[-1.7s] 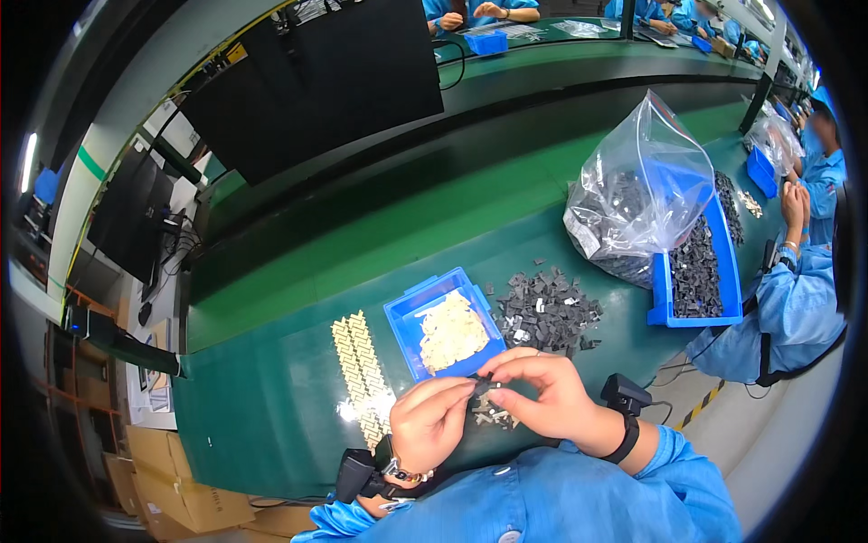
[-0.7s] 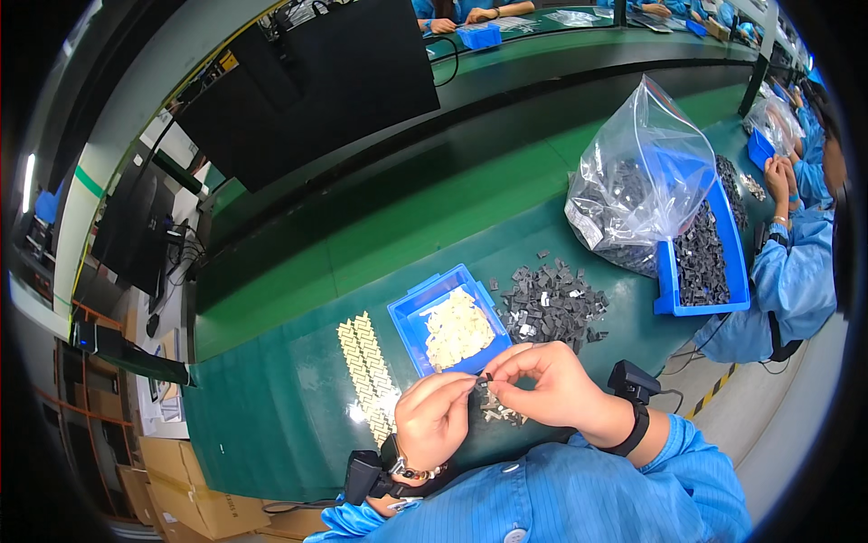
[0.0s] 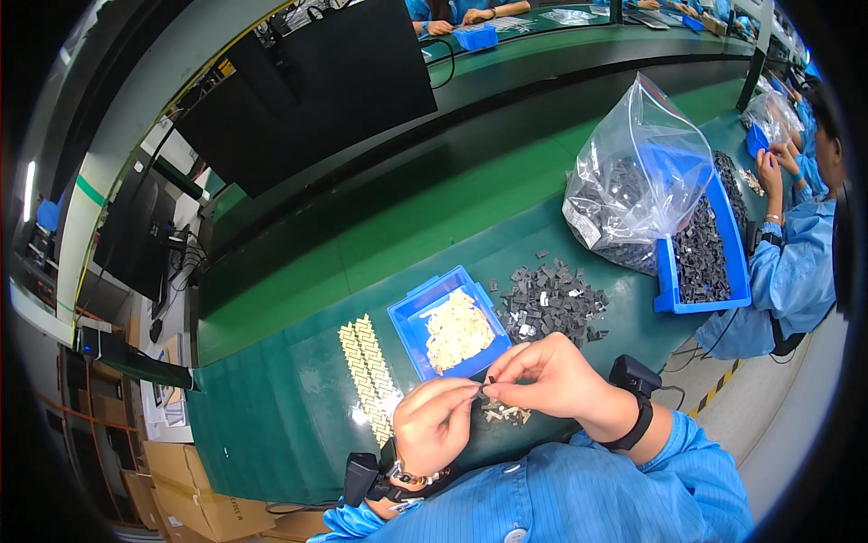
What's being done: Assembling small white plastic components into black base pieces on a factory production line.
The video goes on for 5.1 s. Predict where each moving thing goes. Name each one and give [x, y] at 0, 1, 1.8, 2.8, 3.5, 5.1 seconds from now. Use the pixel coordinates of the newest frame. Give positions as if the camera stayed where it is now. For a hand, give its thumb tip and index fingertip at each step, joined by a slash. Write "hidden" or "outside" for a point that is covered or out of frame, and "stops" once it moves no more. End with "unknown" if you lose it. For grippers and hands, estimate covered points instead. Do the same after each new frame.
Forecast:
black plastic base piece: [481, 391] [505, 420] hidden hidden hidden hidden
left hand: [463, 394]/[469, 387] [490, 421]/[483, 388] [429, 400]/[423, 399] [475, 415]/[476, 411] [463, 366]/[467, 366] [456, 363]/[460, 360]
right hand: [489, 394]/[491, 390] [504, 434]/[492, 411] [620, 334]/[616, 330] [541, 399]/[534, 391] [479, 384]/[475, 368] [470, 378]/[456, 367]

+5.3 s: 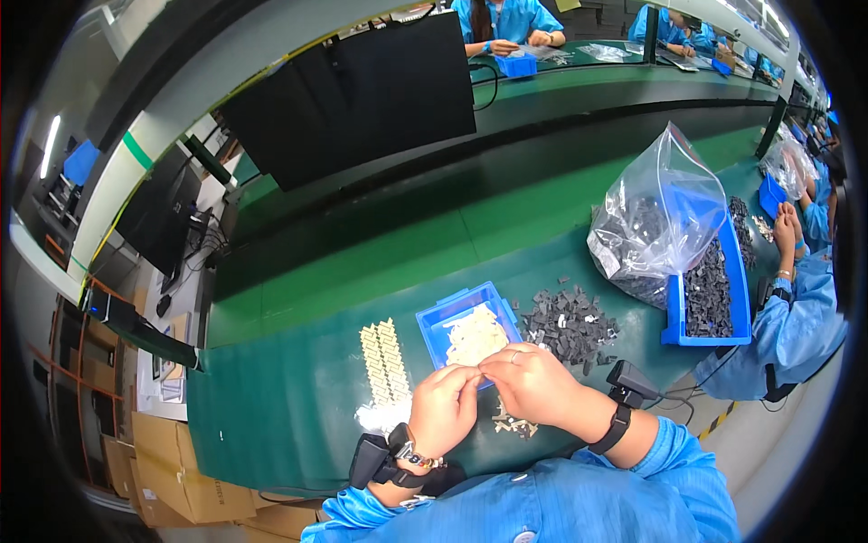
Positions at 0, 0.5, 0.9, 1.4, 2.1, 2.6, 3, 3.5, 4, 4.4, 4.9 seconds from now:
small black-and-white plastic insert: [479, 368] [485, 346] [476, 364] [478, 374] [488, 366] [499, 375] [498, 405] [507, 410] [510, 405] [514, 402] [518, 396]
black plastic base piece: hidden hidden hidden hidden hidden hidden hidden [606, 361] [608, 358] [550, 385] [511, 394]
left hand: [475, 379]/[480, 375] [461, 372]/[465, 369] [468, 372]/[469, 367] [472, 379]/[477, 369] [456, 367]/[459, 365] [464, 374]/[467, 378] [485, 403]/[493, 406] [501, 414]/[504, 404] [494, 421]/[499, 414] [534, 408]/[540, 390] [506, 405]/[506, 388]
right hand: [494, 380]/[486, 373] [506, 359]/[493, 349] [490, 371]/[484, 369] [489, 376]/[484, 375] [498, 374]/[493, 373] [514, 376]/[509, 373] [519, 409]/[511, 403] [514, 414]/[514, 409] [615, 369]/[615, 342] [559, 397]/[572, 350] [523, 402]/[522, 392]

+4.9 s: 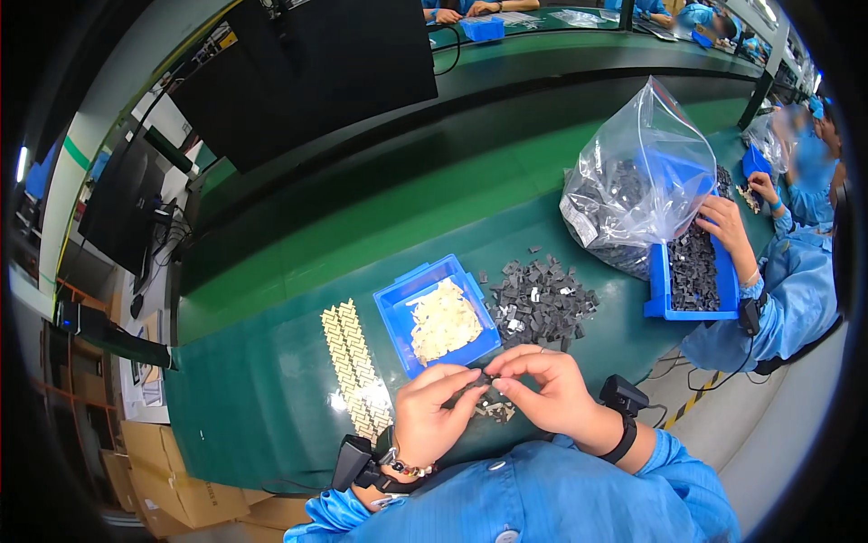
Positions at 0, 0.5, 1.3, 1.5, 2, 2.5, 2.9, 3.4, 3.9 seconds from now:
black plastic base piece: [481, 379] [483, 387] [485, 396] [483, 398] [480, 407] [483, 397] [489, 403] [484, 401] [499, 428]
left hand: [478, 389]/[476, 371] [479, 395]/[480, 378] [482, 404]/[485, 387] [481, 405]/[484, 387] [481, 412]/[467, 385] [479, 403]/[457, 384] [486, 407]/[456, 397] [477, 409]/[452, 396] [488, 426]/[465, 403]
right hand: [496, 386]/[494, 375] [497, 394]/[496, 387] [498, 398]/[498, 392] [495, 406]/[495, 400] [491, 423]/[490, 410] [490, 433]/[489, 404] [493, 412]/[488, 392] [495, 393]/[489, 393] [501, 440]/[487, 423]

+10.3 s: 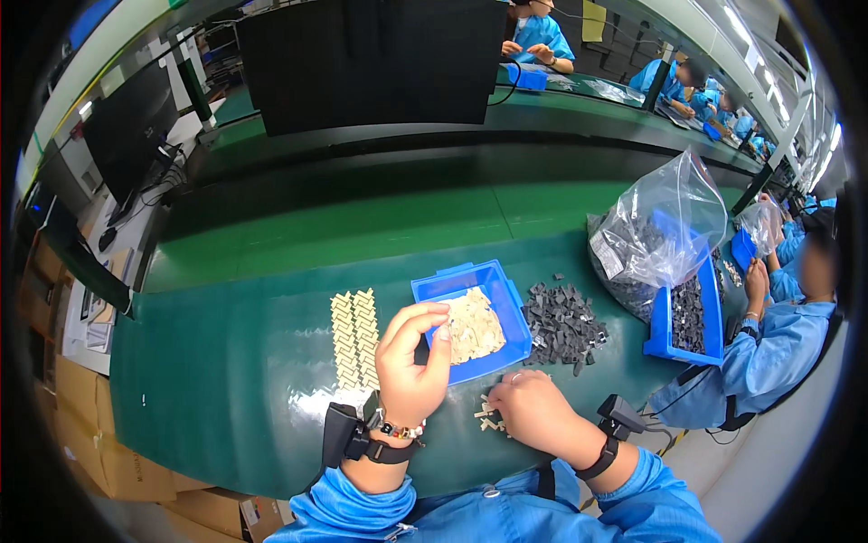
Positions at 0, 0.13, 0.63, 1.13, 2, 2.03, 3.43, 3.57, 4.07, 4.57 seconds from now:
small black-and-white plastic insert: hidden hidden hidden [511, 360] [465, 331] stops
left hand: [441, 329]/[443, 318] [444, 331]/[449, 319] [433, 344]/[427, 287] [470, 360]/[479, 340] [457, 337]/[460, 335] [458, 337]/[461, 335] [455, 342]/[462, 338] [455, 343]/[458, 338] [459, 345]/[463, 343] [458, 345]/[463, 343]
right hand: [497, 406]/[495, 403] [501, 407]/[498, 404] [490, 411]/[494, 406] [515, 355]/[514, 358] [475, 337]/[471, 326] [475, 338]/[471, 326] [482, 337]/[478, 331] [481, 339]/[481, 334] [481, 342]/[479, 337] [482, 346]/[479, 341]

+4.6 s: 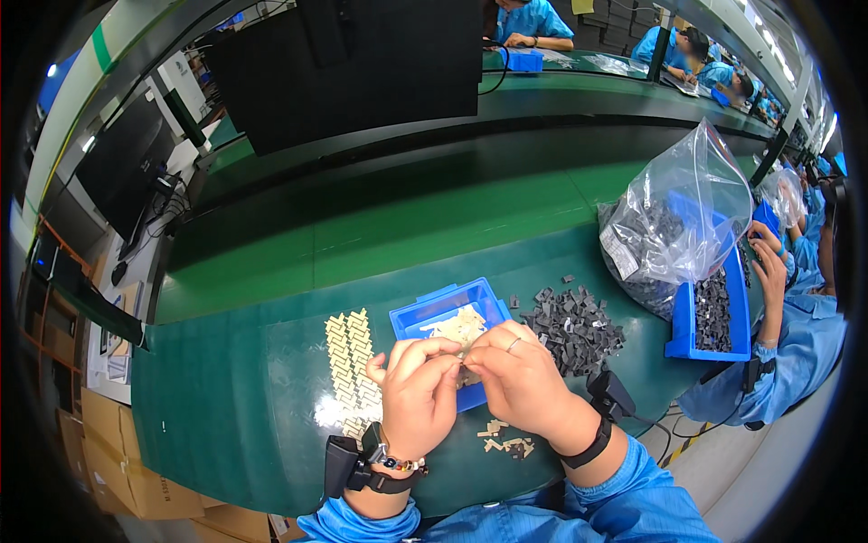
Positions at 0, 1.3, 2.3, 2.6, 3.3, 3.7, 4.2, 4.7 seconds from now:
small black-and-white plastic insert: [462, 357] [472, 353] [473, 354] [518, 365] hidden hidden [505, 372] [500, 373]
black plastic base piece: hidden hidden hidden hidden [568, 337] [492, 382] stops
left hand: [453, 367]/[458, 364] [445, 362]/[447, 361] [458, 372]/[462, 361] [443, 373]/[445, 358] [461, 373]/[466, 364] [490, 393]/[488, 373] [482, 385]/[486, 368] [480, 385]/[487, 368]
right hand: [478, 366]/[473, 363] [489, 359]/[478, 353] [477, 363]/[478, 351] [523, 368]/[526, 366] [574, 339]/[586, 310] [500, 381]/[503, 334] [501, 383]/[504, 378] [502, 387]/[503, 381]

